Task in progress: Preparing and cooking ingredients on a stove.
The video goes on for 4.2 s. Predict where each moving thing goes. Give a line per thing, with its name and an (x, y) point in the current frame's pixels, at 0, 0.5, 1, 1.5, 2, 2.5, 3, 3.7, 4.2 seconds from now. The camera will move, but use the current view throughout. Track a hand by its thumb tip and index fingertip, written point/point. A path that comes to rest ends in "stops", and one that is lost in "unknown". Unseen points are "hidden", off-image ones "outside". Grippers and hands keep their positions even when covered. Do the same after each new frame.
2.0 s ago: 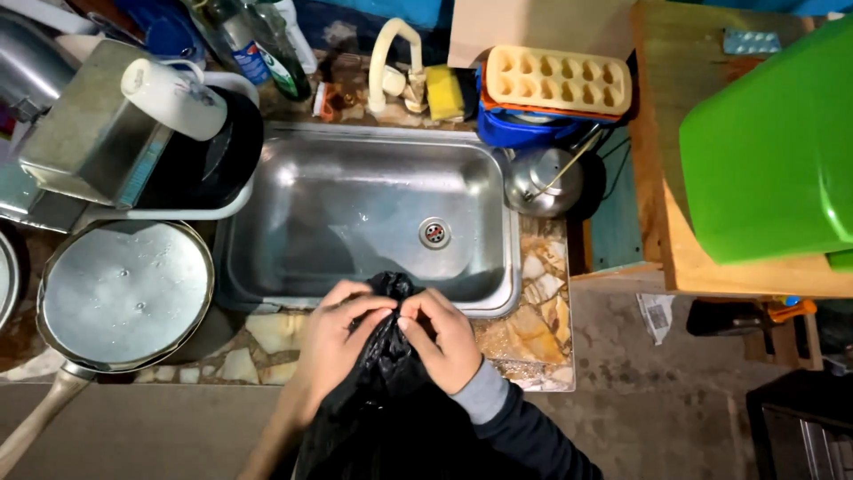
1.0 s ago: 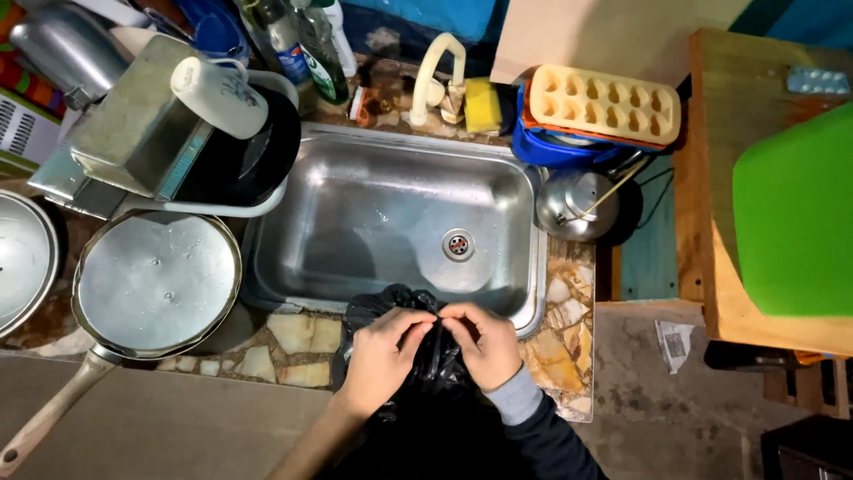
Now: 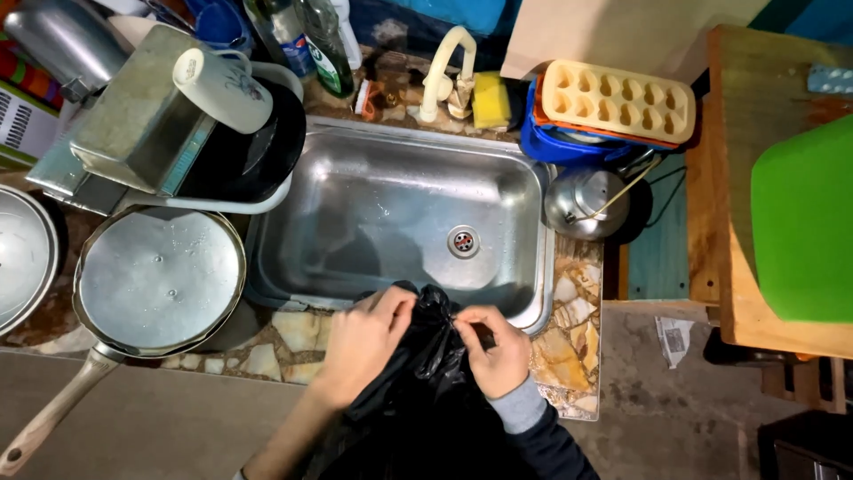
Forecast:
left hand: (411, 307)/(405, 305) (434, 323)/(431, 318) (430, 320)/(421, 321) (425, 321)/(420, 311) (430, 325)/(429, 319) (429, 347)/(428, 330) (430, 317)/(424, 305) (443, 327)/(431, 301) (411, 367)/(438, 340)
right hand: (462, 322)/(466, 315) (456, 323)/(459, 311) (456, 326)/(461, 321) (465, 327)/(467, 322) (456, 326)/(465, 318) (457, 333)/(462, 324) (460, 336)/(473, 326) (463, 353)/(463, 334) (474, 364)/(455, 323)

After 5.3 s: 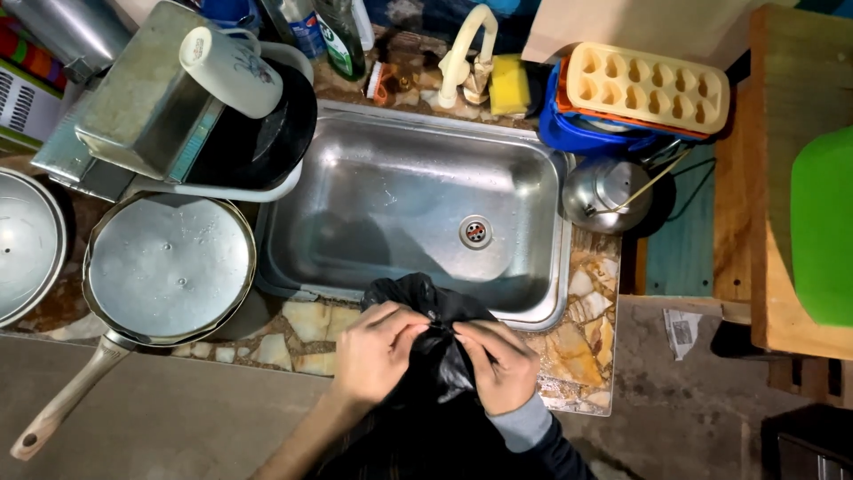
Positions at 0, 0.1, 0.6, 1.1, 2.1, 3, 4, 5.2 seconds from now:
black plastic bag: (435, 349) (435, 349) (430, 352) (426, 353) (426, 366) (431, 360) (426, 351) (429, 359)
left hand: (419, 325)/(421, 320) (416, 322)/(418, 317) (426, 323)/(426, 314) (425, 321)/(427, 309) (436, 327)/(432, 320) (429, 324)/(433, 318) (418, 312)/(417, 306) (430, 325)/(425, 312)
right hand: (466, 335)/(464, 323) (472, 339)/(470, 327) (457, 333)/(454, 326) (446, 326)/(450, 318) (452, 331)/(459, 326) (441, 337)/(444, 310) (447, 320)/(448, 309) (453, 317)/(454, 306)

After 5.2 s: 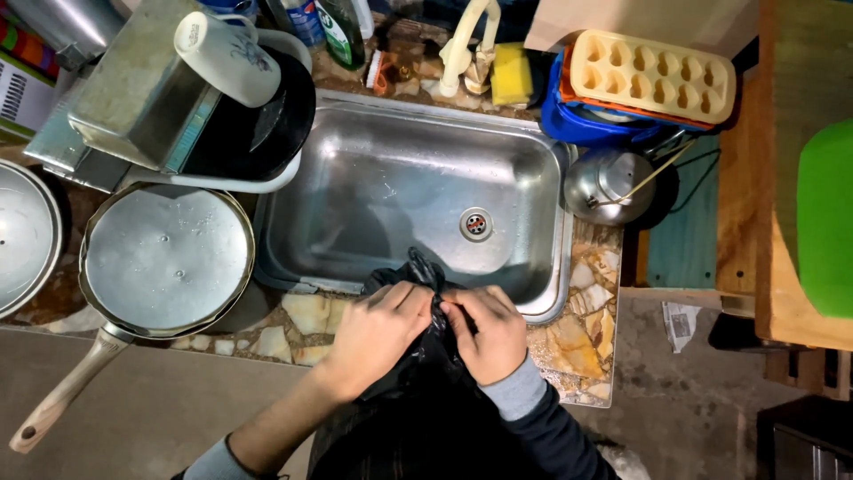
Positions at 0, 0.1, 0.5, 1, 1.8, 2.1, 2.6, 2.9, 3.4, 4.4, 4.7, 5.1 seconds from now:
black plastic bag: (426, 349) (425, 349) (424, 351) (420, 360) (421, 361) (425, 348) (431, 350) (429, 351) (431, 344) stops
left hand: (426, 315)/(421, 302) (424, 311)/(416, 303) (424, 309)/(419, 298) (425, 312)/(416, 303) (430, 312)/(418, 308) (420, 301)/(412, 296) (442, 306)/(434, 300) (438, 302)/(432, 295) (437, 307)/(435, 292) (425, 297)/(425, 289) stops
right hand: (449, 306)/(449, 295) (446, 306)/(449, 297) (440, 315)/(444, 301) (427, 314)/(445, 309) (430, 325)/(446, 313) (463, 301)/(470, 294) (454, 304)/(460, 298) (454, 304)/(460, 299) (454, 305)/(458, 294) (455, 289)/(443, 270) (445, 285)/(444, 274) (446, 286)/(445, 279)

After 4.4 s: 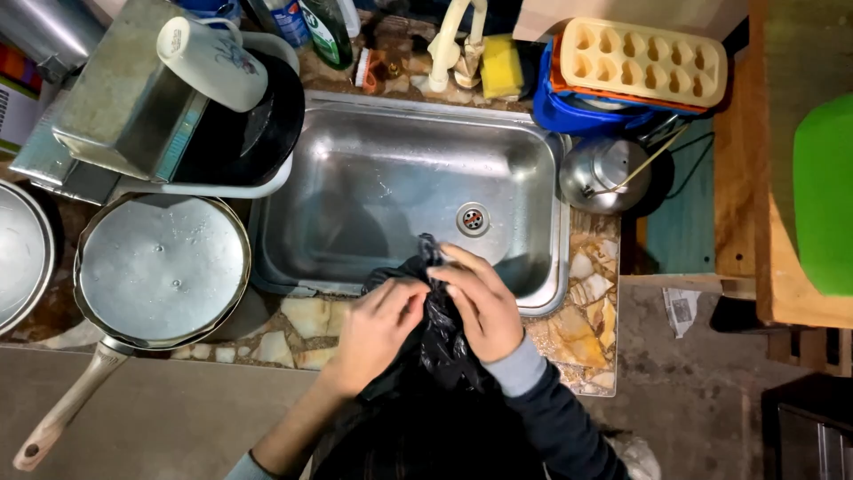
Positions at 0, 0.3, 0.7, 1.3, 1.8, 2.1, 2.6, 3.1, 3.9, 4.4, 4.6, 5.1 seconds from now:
black plastic bag: (437, 336) (434, 337) (433, 340) (431, 340) (424, 340) (421, 338) (423, 339) (426, 341) (421, 339) (424, 345) (423, 340) (418, 348)
left hand: (421, 297)/(420, 289) (420, 298)/(417, 284) (421, 297)/(418, 285) (420, 291)/(418, 281) (431, 283)/(432, 274) (425, 273)/(428, 267) (422, 279)/(407, 270) (422, 288)/(422, 277) (416, 297)/(413, 285) (418, 302)/(415, 289) (415, 302)/(413, 288) (420, 308)/(413, 297)
right hand: (450, 288)/(437, 270) (440, 285)/(438, 274) (441, 286)/(440, 279) (437, 296)/(440, 283) (441, 297)/(448, 281) (443, 296)/(442, 288) (438, 295)/(445, 282) (443, 292)/(442, 282) (443, 300)/(441, 289) (445, 302)/(454, 290) (448, 301)/(449, 292) (434, 310)/(436, 296)

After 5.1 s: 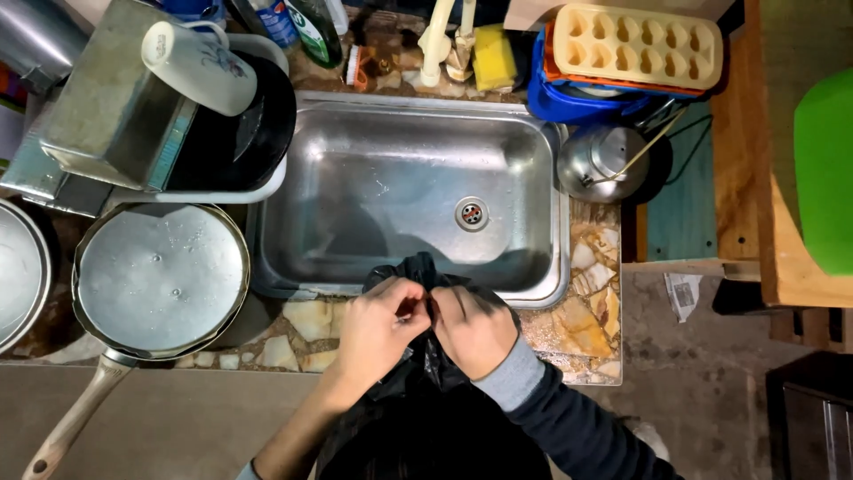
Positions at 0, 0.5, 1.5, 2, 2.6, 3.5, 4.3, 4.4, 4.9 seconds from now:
black plastic bag: (424, 347) (424, 346) (427, 345) (426, 341) (431, 334) (423, 335) (430, 335) stops
left hand: (424, 306)/(417, 295) (421, 305)/(418, 299) (423, 309)/(413, 304) (419, 313)/(415, 302) (420, 307)/(415, 292) (424, 307)/(412, 307) (415, 304)/(419, 295) (408, 300)/(411, 295) (424, 322)/(420, 328)
right hand: (438, 308)/(439, 294) (439, 314)/(444, 299) (441, 312)/(448, 301) (441, 316)/(432, 298) (448, 304)/(448, 302) (436, 309)/(431, 296) (447, 300)/(447, 297) (448, 298)/(446, 295) (461, 301)/(464, 296)

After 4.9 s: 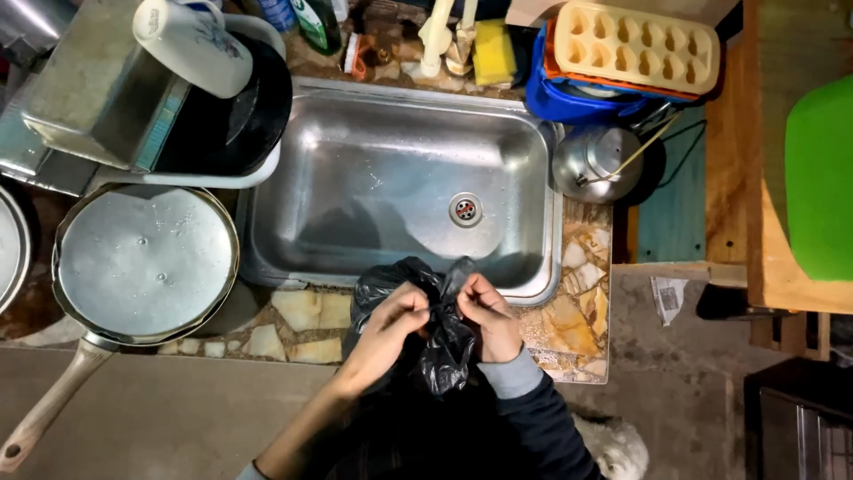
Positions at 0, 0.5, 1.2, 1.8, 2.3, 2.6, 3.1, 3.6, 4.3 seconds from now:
black plastic bag: (429, 324) (431, 326) (436, 321) (444, 321) (441, 327) (441, 323) (444, 325) (440, 328) (410, 325)
left hand: (423, 315)/(419, 321) (440, 313)/(430, 300) (447, 310)/(443, 301) (442, 315)/(447, 304) (438, 315)/(435, 295) (437, 322)/(436, 294) (443, 323)/(434, 301) (454, 338)/(441, 315) (452, 365)/(437, 323)
right hand: (460, 297)/(463, 293) (467, 288)/(465, 291) (470, 281)/(468, 278) (478, 276)/(476, 273) (448, 321)/(454, 284) (461, 321)/(459, 305) (478, 312)/(478, 302) (481, 335)/(480, 321) (520, 316)/(510, 321)

